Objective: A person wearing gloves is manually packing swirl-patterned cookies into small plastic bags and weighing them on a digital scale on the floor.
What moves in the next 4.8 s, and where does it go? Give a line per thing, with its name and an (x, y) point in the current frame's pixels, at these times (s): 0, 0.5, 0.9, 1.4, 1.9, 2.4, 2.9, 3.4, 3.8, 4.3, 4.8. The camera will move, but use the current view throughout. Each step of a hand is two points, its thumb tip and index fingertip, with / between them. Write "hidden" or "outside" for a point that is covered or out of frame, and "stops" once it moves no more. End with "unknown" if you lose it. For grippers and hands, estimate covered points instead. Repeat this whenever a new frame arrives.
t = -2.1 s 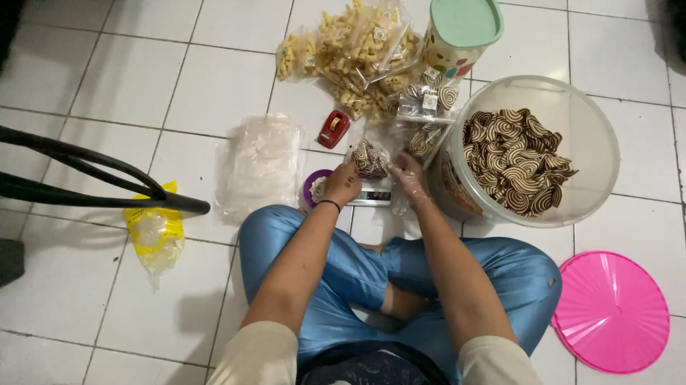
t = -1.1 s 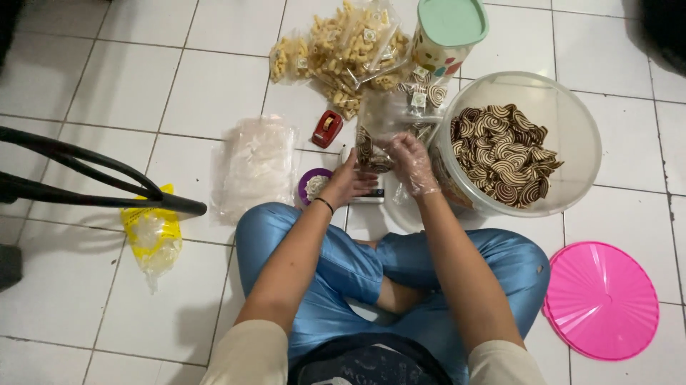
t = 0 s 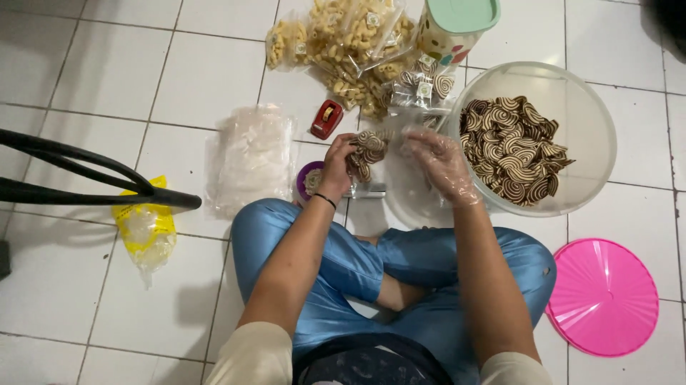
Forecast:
small clear plastic bag of swirl cookies: (370, 153) (421, 161) (463, 156) (464, 157) (432, 156) (427, 151) (409, 140) (368, 163) (370, 165) (370, 157) (365, 157)
left hand: (354, 145)/(354, 135) (408, 146)/(406, 135) (446, 131)/(445, 121) (444, 126)/(447, 120) (400, 135)/(408, 133) (395, 136)/(403, 136) (381, 132)/(371, 112) (359, 142)/(367, 144) (360, 142)/(369, 144) (337, 141)/(338, 141) (337, 145)/(340, 145)
right hand: (408, 150)/(403, 136) (430, 165)/(438, 153) (481, 153)/(485, 151) (479, 146)/(481, 138) (533, 138)/(546, 136) (501, 152)/(502, 155) (436, 131)/(424, 138) (392, 148)/(392, 141) (382, 157)/(386, 151) (395, 142)/(394, 140) (400, 167)/(400, 157)

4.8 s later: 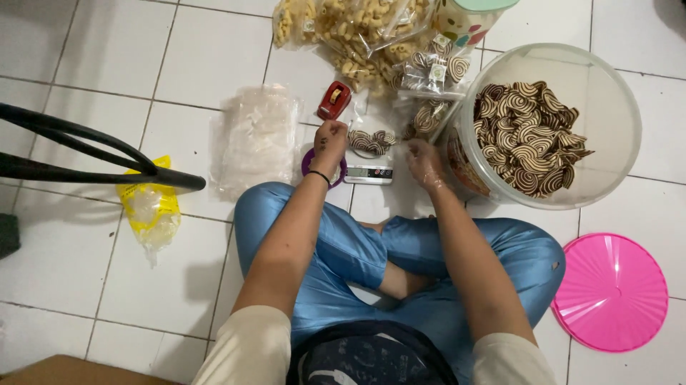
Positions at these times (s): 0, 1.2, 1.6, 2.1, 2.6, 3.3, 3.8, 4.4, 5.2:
small clear plastic bag of swirl cookies: (372, 141) (372, 138) (374, 143) (380, 110) (374, 149) (382, 158) (377, 167) (378, 173) (389, 164)
left hand: (343, 128)/(347, 128) (354, 135)/(355, 135) (358, 135)/(358, 137) (358, 115)/(375, 129) (367, 127)/(368, 126) (376, 130)/(383, 154) (377, 154)/(379, 161) (395, 151)/(371, 167) (382, 137)/(383, 154)
right hand: (408, 153)/(408, 143) (387, 137)/(402, 129) (391, 135)/(394, 137) (405, 126)/(411, 129) (409, 142)/(413, 133) (392, 162)/(392, 159) (380, 179)/(377, 168) (381, 168)/(384, 152) (397, 169)/(388, 171)

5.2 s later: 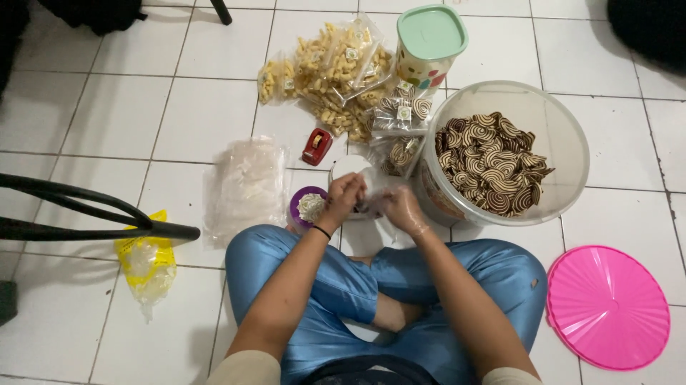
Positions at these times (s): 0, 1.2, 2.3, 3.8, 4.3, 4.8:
small clear plastic bag of swirl cookies: (371, 198) (374, 182) (398, 152) (362, 188) (367, 199) (352, 206)
left hand: (362, 174)/(365, 190) (367, 186)/(369, 173) (388, 148)/(394, 152) (348, 170)/(356, 177) (358, 179)/(357, 190) (338, 180)/(339, 191)
right hand: (379, 202)/(371, 204) (367, 191)/(376, 181) (462, 173)/(461, 163) (383, 184)/(384, 177) (405, 168)/(399, 165) (424, 170)/(424, 169)

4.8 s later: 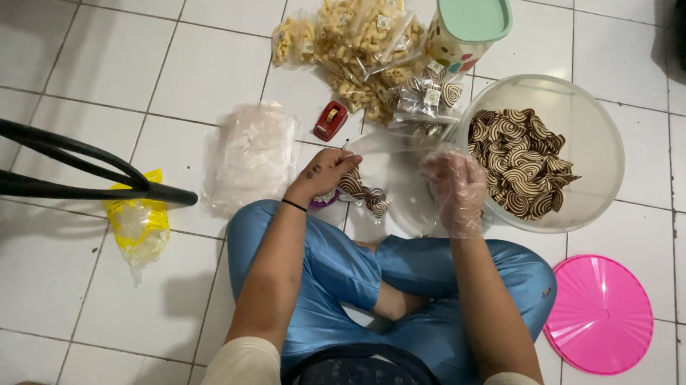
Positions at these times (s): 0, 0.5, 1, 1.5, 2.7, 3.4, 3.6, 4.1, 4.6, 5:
small clear plastic bag of swirl cookies: (370, 187) (380, 165) (366, 163) (371, 165) (372, 166) (374, 162) (371, 159) (370, 162) (379, 181) (387, 195)
left hand: (359, 158)/(357, 169) (360, 148)/(355, 157) (343, 145)/(341, 143) (351, 153)/(353, 154) (355, 155)/(356, 156) (359, 149)/(362, 174) (355, 141)/(363, 159) (363, 166)/(358, 133) (378, 182)/(369, 148) (397, 173)/(392, 186)
right hand: (455, 159)/(455, 158) (406, 160)/(405, 160) (397, 155)/(401, 145) (397, 193)/(397, 181) (403, 184)/(403, 171) (393, 168)/(394, 149) (379, 182)/(380, 161) (391, 188)/(412, 153) (391, 182)/(391, 169) (388, 187)/(386, 176)

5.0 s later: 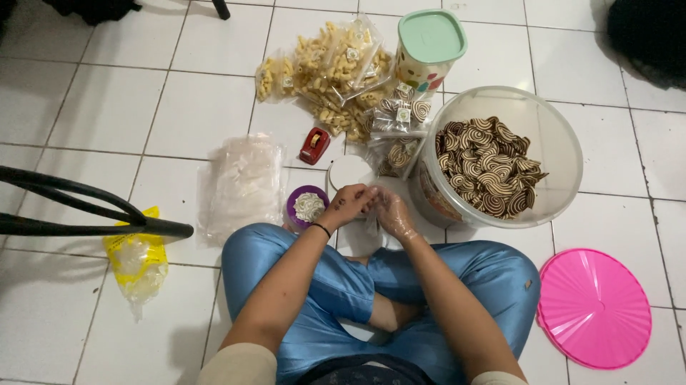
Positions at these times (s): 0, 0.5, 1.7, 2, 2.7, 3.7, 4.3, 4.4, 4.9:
small clear plastic bag of swirl cookies: (370, 211) (365, 215) (376, 194) (363, 188) (358, 185) (352, 182) (348, 174) (350, 176) (360, 186)
left hand: (376, 189)/(374, 202) (363, 188)/(368, 197) (355, 173)/(368, 179) (349, 168)/(360, 175) (338, 170)/(347, 176) (334, 164)/(347, 179) (334, 149)/(328, 157) (330, 160)/(343, 162) (339, 163)/(343, 166)
right hand: (370, 203)/(368, 193) (366, 201)/(365, 191) (405, 175)/(400, 168) (448, 153)/(445, 148) (456, 189)/(458, 187) (396, 177)/(397, 167) (366, 197)/(383, 169) (377, 187)/(370, 184) (380, 189)/(380, 185)

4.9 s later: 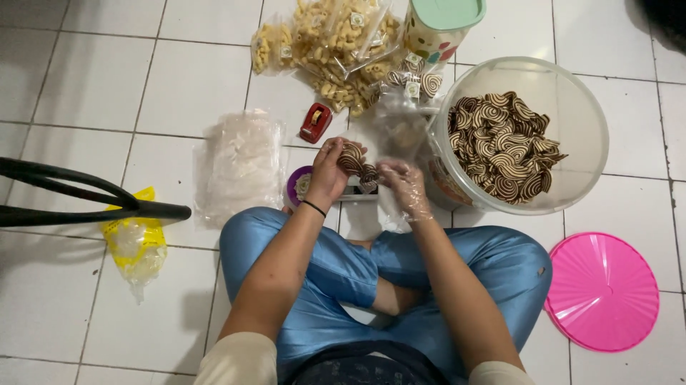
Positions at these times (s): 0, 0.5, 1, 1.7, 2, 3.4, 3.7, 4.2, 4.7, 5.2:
small clear plastic bag of swirl cookies: (360, 163) (365, 166) (354, 162) (355, 158) (355, 158) (344, 152) (362, 173) (369, 192) (370, 191) (380, 198)
left hand: (338, 139)/(342, 141) (329, 141)/(329, 141) (324, 143)/(325, 142) (330, 148)/(333, 148) (332, 149)/(335, 148) (335, 141)/(335, 145) (369, 174)/(360, 155) (370, 165)/(372, 176) (363, 177)/(368, 187) (374, 190)/(374, 198)
right hand: (381, 166)/(381, 162) (387, 148)/(383, 149) (379, 161)/(385, 145) (386, 195)/(387, 180) (387, 178)/(388, 164) (376, 178)/(370, 166) (369, 180)/(379, 175) (375, 191)/(373, 193) (380, 186)/(378, 185) (378, 182)/(378, 184)

